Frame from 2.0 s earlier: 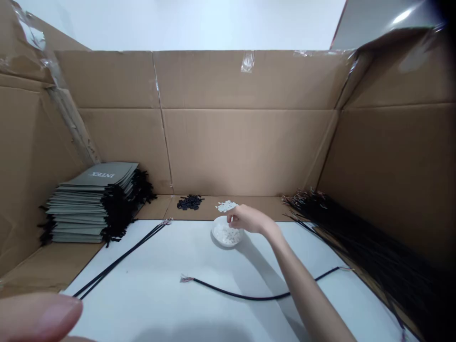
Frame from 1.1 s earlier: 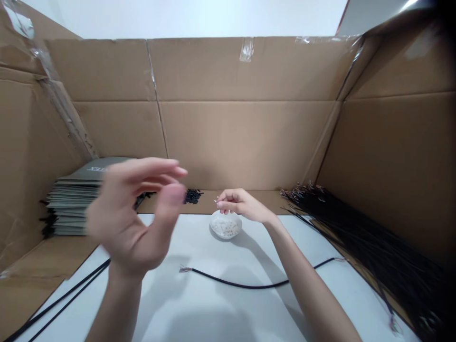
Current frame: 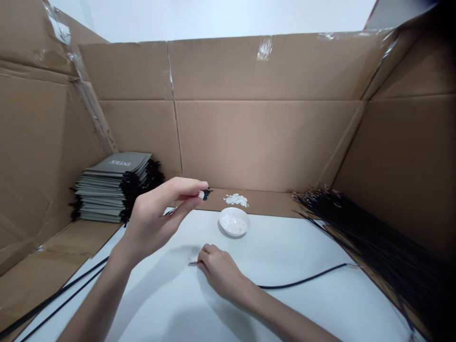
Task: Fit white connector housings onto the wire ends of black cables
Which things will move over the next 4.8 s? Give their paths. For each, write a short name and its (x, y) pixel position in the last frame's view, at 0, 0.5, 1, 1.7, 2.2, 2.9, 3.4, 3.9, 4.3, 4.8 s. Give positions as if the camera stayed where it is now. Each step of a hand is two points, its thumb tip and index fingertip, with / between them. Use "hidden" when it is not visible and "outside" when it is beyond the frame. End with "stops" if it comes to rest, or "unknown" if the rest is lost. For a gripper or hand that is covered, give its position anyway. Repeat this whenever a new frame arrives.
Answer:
black cable with exposed wire ends: (268, 287) (308, 278) (317, 282) (318, 283) (315, 284) (315, 289) (324, 298) (328, 303) (323, 302) (313, 300)
small white connector housing: (202, 194) (211, 205) (224, 217) (222, 219) (222, 217) (219, 218) (217, 218) (216, 221) (217, 220) (220, 217)
left hand: (198, 200)/(207, 190) (210, 209)/(215, 200) (221, 221)/(231, 215) (223, 222)/(226, 223) (221, 221)/(227, 221) (220, 224)/(227, 224) (218, 222)/(224, 219) (218, 226)/(228, 219) (217, 228)/(233, 220) (220, 235)/(238, 222)
right hand: (202, 267)/(200, 271) (228, 218)/(224, 225) (237, 223)/(233, 237) (236, 222)/(234, 238) (235, 221)/(232, 236) (232, 222)/(230, 236) (232, 221)/(232, 235) (231, 220)/(232, 234) (232, 221)/(228, 229) (231, 226)/(228, 235)

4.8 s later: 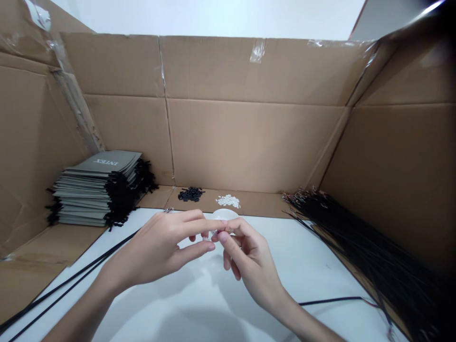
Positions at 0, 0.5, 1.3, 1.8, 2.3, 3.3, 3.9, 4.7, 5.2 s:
black cable with exposed wire ends: (302, 304) (300, 304) (299, 301) (309, 308) (314, 309) (316, 309) (317, 310) (321, 314) (325, 319)
small white connector housing: (209, 222) (211, 219) (215, 212) (214, 221) (214, 222) (218, 226) (218, 225) (218, 224) (216, 221)
left hand: (209, 240)/(228, 226) (216, 223)/(222, 222) (220, 215)/(220, 212) (219, 226)/(214, 223) (218, 228)/(218, 226) (216, 226)/(224, 227) (220, 231)/(220, 235) (216, 227)/(217, 227) (219, 223)/(217, 223)
right hand: (221, 230)/(218, 239) (221, 229)/(218, 239) (229, 225)/(227, 237) (222, 228)/(220, 243) (221, 229)/(219, 244) (219, 228)/(217, 245) (219, 227)/(217, 243) (221, 225)/(218, 237) (219, 226)/(216, 235)

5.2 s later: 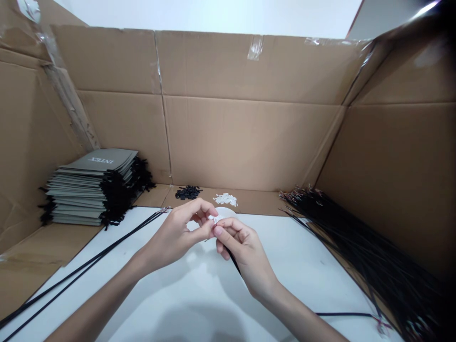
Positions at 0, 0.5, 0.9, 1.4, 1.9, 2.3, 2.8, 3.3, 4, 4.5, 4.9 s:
black cable with exposed wire ends: (318, 314) (314, 314) (313, 314) (309, 310) (306, 310) (297, 302) (297, 301) (301, 303) (301, 304) (307, 307) (307, 306)

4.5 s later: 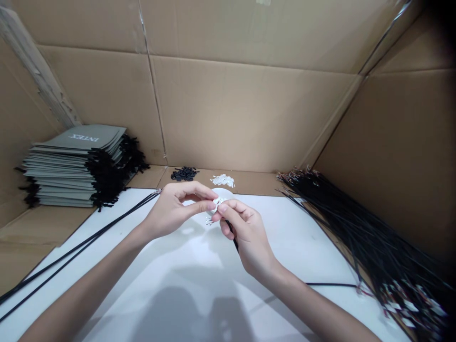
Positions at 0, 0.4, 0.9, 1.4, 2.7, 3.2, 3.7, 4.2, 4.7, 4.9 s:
black cable with exposed wire ends: (308, 284) (307, 283) (302, 279) (300, 280) (307, 281) (302, 281) (307, 284) (309, 286) (307, 284) (305, 284)
left hand: (216, 204)/(217, 201) (217, 206)/(216, 205) (219, 207)/(214, 208) (221, 210)/(215, 211) (216, 206)/(216, 203) (216, 204)/(215, 201) (216, 203)/(214, 202) (215, 203)/(216, 203) (213, 203)/(215, 206) (211, 205)/(212, 208)

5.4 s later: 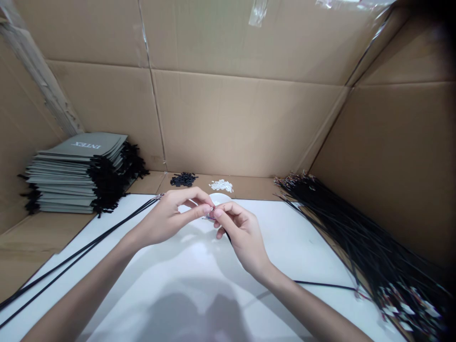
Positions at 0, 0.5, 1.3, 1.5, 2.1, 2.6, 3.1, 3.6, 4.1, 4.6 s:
black cable with exposed wire ends: (296, 282) (257, 276) (257, 277) (257, 276) (258, 276) (260, 276) (261, 274) (254, 267) (267, 278) (270, 282)
small white connector housing: (212, 208) (212, 209) (213, 213) (213, 213) (213, 207) (217, 203) (223, 199) (214, 203) (218, 196) (221, 194)
left hand: (212, 207)/(213, 211) (216, 206)/(206, 199) (215, 210)/(207, 205) (215, 210)/(207, 207) (216, 209)/(207, 207) (213, 199)/(212, 196) (213, 210)/(211, 211) (212, 207)/(210, 209) (212, 202)/(210, 204) (214, 209)/(210, 212)
right hand: (214, 209)/(213, 219) (217, 212)/(219, 223) (216, 214)/(217, 226) (215, 214)/(216, 225) (215, 211)/(216, 224) (218, 205)/(217, 217) (224, 201)/(221, 210) (216, 208)/(218, 208) (220, 201)/(217, 208) (223, 200)/(220, 208)

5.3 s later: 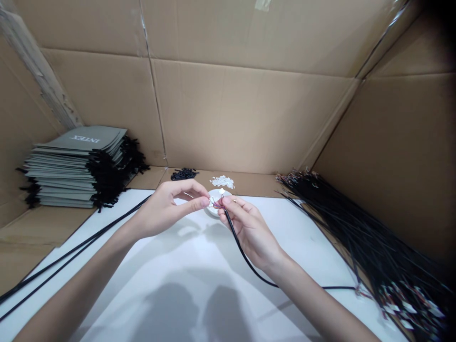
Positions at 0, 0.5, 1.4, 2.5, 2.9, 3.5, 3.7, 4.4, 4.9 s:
black cable with exposed wire ends: (274, 285) (274, 288) (273, 288) (260, 273) (273, 281) (273, 281) (274, 282) (249, 262) (273, 282)
left hand: (212, 201)/(210, 204) (212, 206)/(209, 207) (216, 208)/(217, 208) (209, 206)/(215, 208) (207, 201)/(212, 207) (204, 194)/(211, 199) (202, 197)/(214, 205) (205, 199)/(211, 205) (207, 206)/(213, 208)
right hand: (223, 196)/(220, 205) (224, 196)/(221, 204) (222, 202)/(221, 206) (220, 204)/(226, 210) (216, 210)/(214, 212) (213, 210)/(211, 218) (212, 210)/(212, 218) (217, 208)/(213, 214) (216, 211)/(215, 217)

